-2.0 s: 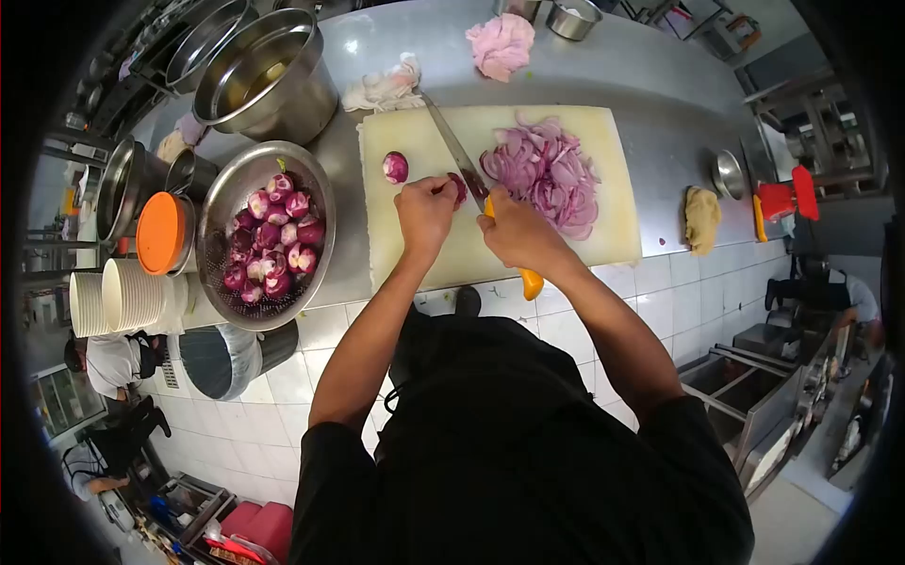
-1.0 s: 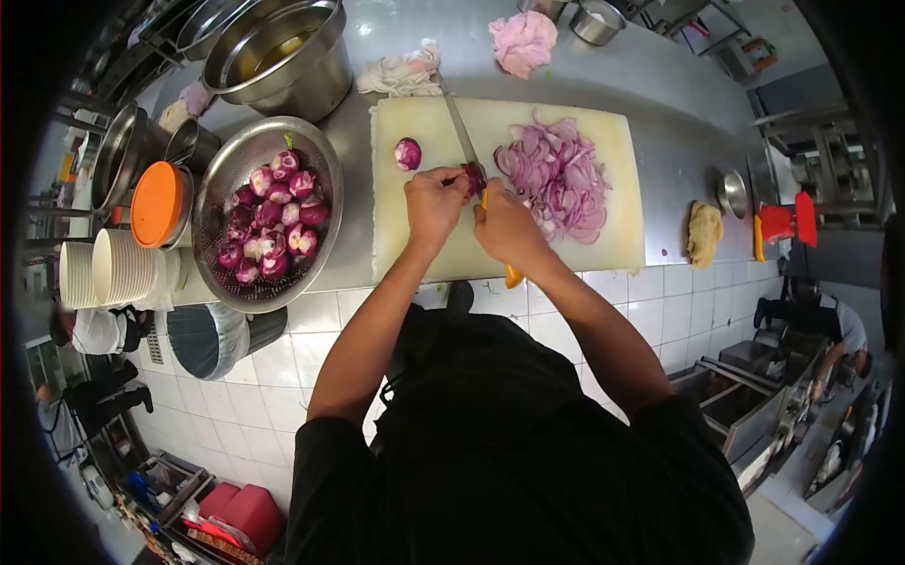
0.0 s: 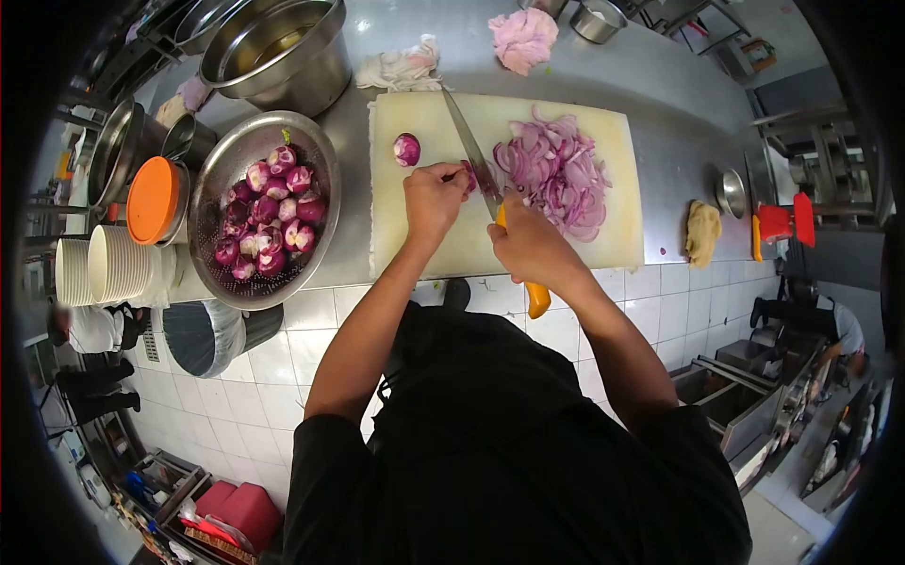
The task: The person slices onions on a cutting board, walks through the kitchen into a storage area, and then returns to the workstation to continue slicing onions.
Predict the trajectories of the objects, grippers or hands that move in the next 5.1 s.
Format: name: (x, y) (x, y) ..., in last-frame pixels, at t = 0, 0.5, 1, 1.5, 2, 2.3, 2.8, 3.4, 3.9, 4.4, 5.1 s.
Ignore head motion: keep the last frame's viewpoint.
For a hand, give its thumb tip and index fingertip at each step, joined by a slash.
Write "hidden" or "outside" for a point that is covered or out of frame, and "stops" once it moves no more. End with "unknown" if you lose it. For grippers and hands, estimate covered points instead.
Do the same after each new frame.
yellow-handled kitchen knife: (493, 201) (492, 193) (476, 166) (493, 206) (479, 164) (490, 178) (471, 183) (492, 200) (484, 210) (475, 184) (468, 167)
red onion half: (406, 150) (406, 150) (406, 150) (406, 150) (406, 150) (406, 150) (425, 161) (456, 165) (447, 167) stops
left hand: (462, 171)/(465, 171) (465, 173)/(464, 171) (462, 171)/(463, 170) (462, 173)/(464, 173) (465, 171)/(466, 168) (450, 175)/(448, 161) (432, 164)/(437, 148) (452, 174)/(448, 152) (450, 172)/(446, 156) (442, 165)/(443, 154) (440, 159)/(439, 151)
right hand: (496, 228)/(508, 213) (493, 220)/(506, 208) (477, 201)/(490, 186) (496, 233)/(509, 219) (476, 194)/(489, 189) (486, 203)/(500, 192) (470, 227)/(479, 204) (492, 222)/(505, 207) (482, 235)/(500, 222) (471, 205)/(487, 195) (463, 189)/(478, 179)

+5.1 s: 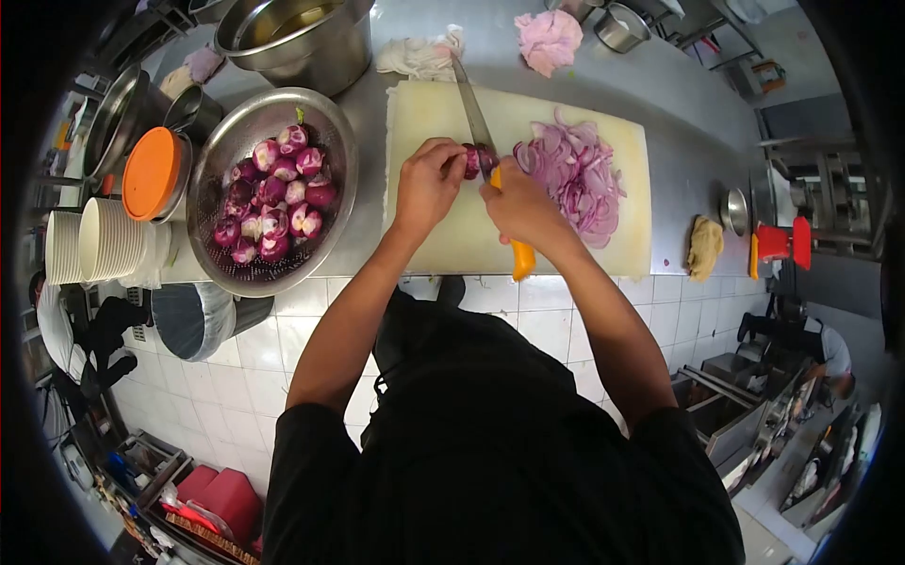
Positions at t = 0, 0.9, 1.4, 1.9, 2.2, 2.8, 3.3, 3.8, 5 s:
left hand: (462, 153)/(461, 145) (461, 152)/(460, 145) (460, 156)/(458, 151) (453, 154)/(463, 146) (463, 147)/(456, 129) (639, 475)/(646, 467) (651, 515)/(656, 510) outside outside
right hand: (485, 186)/(500, 177) (484, 186)/(498, 181) (473, 197)/(489, 187) (540, 206)/(549, 189) (607, 357)/(606, 350) (573, 517)/(573, 514) (594, 550)/(589, 550) outside/(537, 562) outside

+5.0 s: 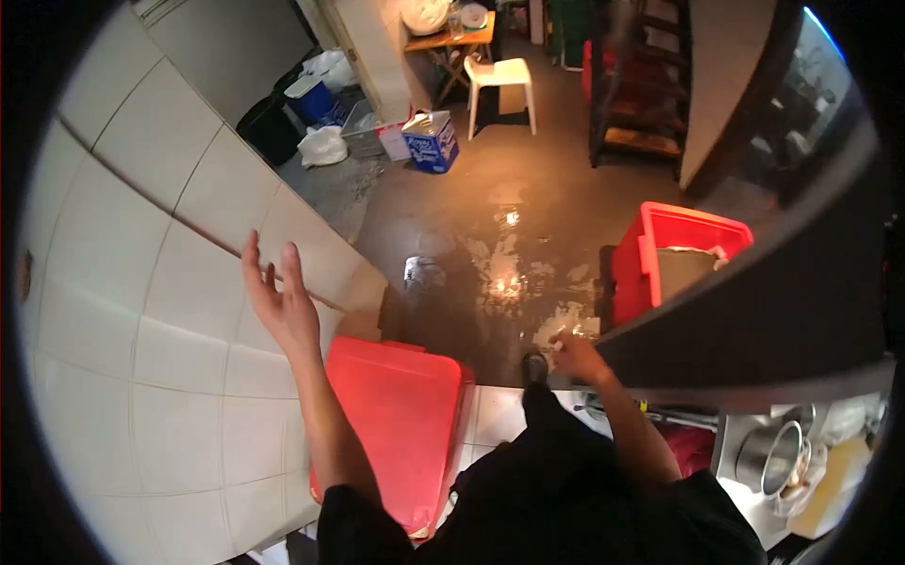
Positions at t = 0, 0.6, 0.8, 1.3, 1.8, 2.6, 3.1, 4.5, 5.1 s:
beige door with metal push bar: (226, 56) (226, 56) (226, 56) (226, 56) (226, 56) (201, 223) (218, 240) (230, 157) (254, 139)
left hand: (286, 255)/(258, 241) (127, 197)/(110, 214) (166, 105)/(148, 114) (179, 99)/(159, 106) (179, 102)/(160, 110) (182, 85)/(173, 109) (185, 82)/(188, 105) (332, 136)/(342, 141) (381, 147)/(392, 158)
right hand: (552, 354)/(551, 346) (496, 183)/(499, 189) (546, 209)/(551, 214) (485, 154)/(491, 155) (354, 115)/(357, 118) (212, 183)/(220, 192) (213, 191)/(217, 199) (264, 139)/(263, 142) (286, 119)/(291, 124)

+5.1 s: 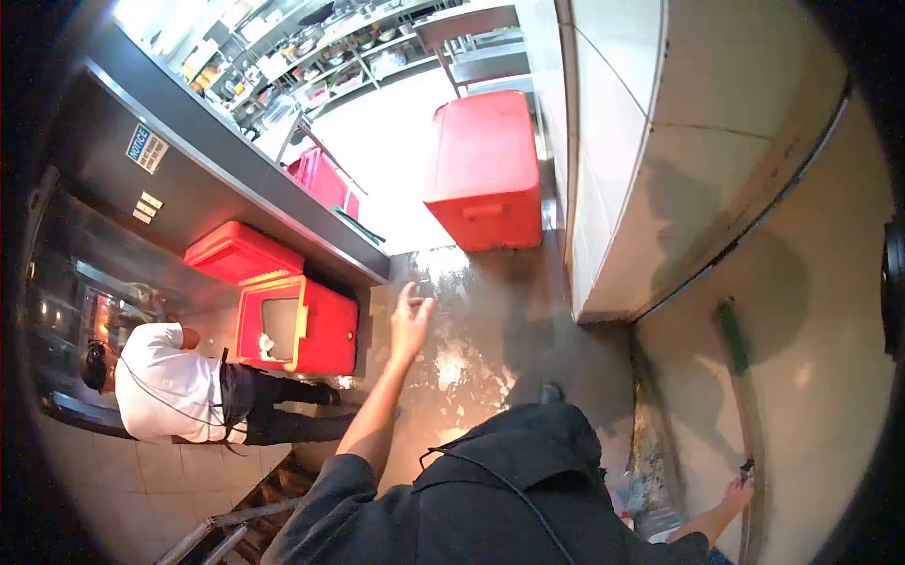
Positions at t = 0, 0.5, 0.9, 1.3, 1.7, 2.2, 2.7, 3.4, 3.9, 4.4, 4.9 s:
beige door with metal push bar: (778, 381) (736, 337) (681, 327) (681, 327) hidden hidden hidden hidden hidden hidden hidden
left hand: (430, 302)/(412, 284) (372, 317)/(358, 310) (345, 264)/(343, 260) (340, 193)/(340, 189) (306, 166)/(306, 166) (307, 105)/(309, 106) (307, 95)/(307, 98) (318, 59)/(317, 60) (301, 70)/(301, 73) (303, 49)/(303, 49) (311, 38)/(311, 37)
right hand: (756, 478)/(748, 477) (674, 432)/(667, 438) (552, 356)/(549, 371) (494, 312)/(490, 323) (403, 150)/(411, 151) (408, 142)/(410, 145) (369, 83)/(374, 85) (406, 87)/(407, 90) (358, 54)/(360, 55) (371, 64)/(373, 64) (328, 33)/(331, 32)

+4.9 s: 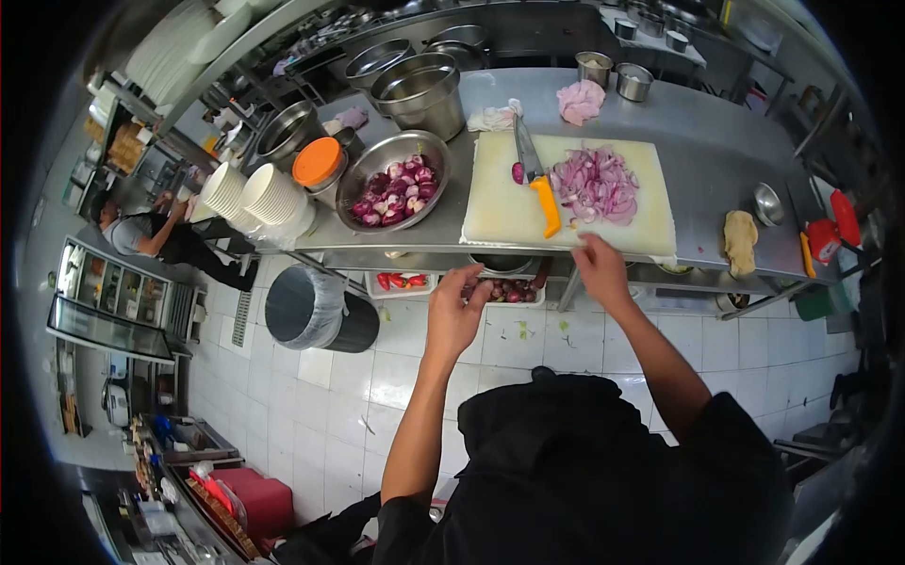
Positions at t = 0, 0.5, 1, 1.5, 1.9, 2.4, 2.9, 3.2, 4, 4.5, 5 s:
yellow-handled kitchen knife: (536, 174) (535, 172) (555, 181) (535, 187) (535, 198) (528, 179) (528, 181) (529, 196) (525, 186) (524, 193) (522, 186)
red onion half: (519, 172) (518, 175) (520, 184) (523, 193) stops
left hand: (489, 286)/(482, 269) (511, 177)/(511, 160) (515, 176)/(523, 171) (515, 180)/(516, 183) stops
right hand: (572, 252)/(579, 240) (538, 202)/(548, 181) (558, 211)/(572, 192) (539, 214)/(548, 184) (536, 218)/(548, 205) (528, 204)/(539, 193) (528, 206)/(536, 195) (530, 217)/(541, 205) (526, 210)/(535, 198) (525, 216)/(536, 206) (525, 206)/(534, 201)

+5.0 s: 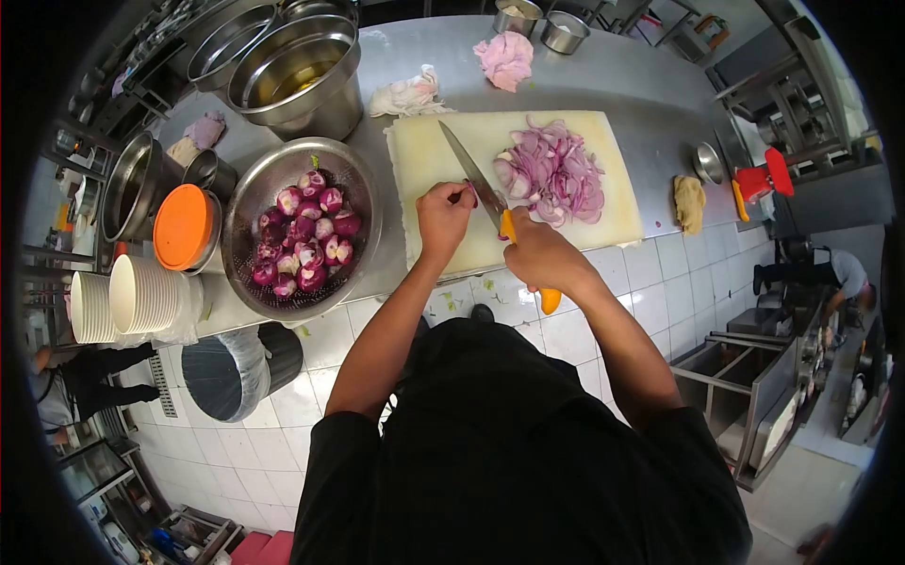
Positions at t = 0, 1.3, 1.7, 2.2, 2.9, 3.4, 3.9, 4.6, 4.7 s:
yellow-handled kitchen knife: (499, 215) (481, 204) (522, 206) (526, 209) (505, 213) (486, 208) (501, 200) (534, 214) (517, 222)
small peeled red onion: hidden hidden (290, 259) (404, 222) (475, 201) (474, 201) (436, 182) stops
left hand: (467, 192)/(468, 191) (446, 224)/(438, 208) (316, 271)/(297, 245) (409, 232)/(403, 204) (470, 207)/(466, 193) (473, 208)/(469, 196) (436, 192)/(437, 174) (483, 226)/(493, 221) (466, 238)/(476, 232)
right hand: (516, 249)/(517, 231) (489, 240)/(494, 214) (532, 240)/(535, 220) (531, 237)/(536, 219) (513, 243)/(523, 222) (496, 240)/(504, 224) (511, 229)/(516, 210) (541, 245)/(543, 235) (524, 250)/(528, 238)

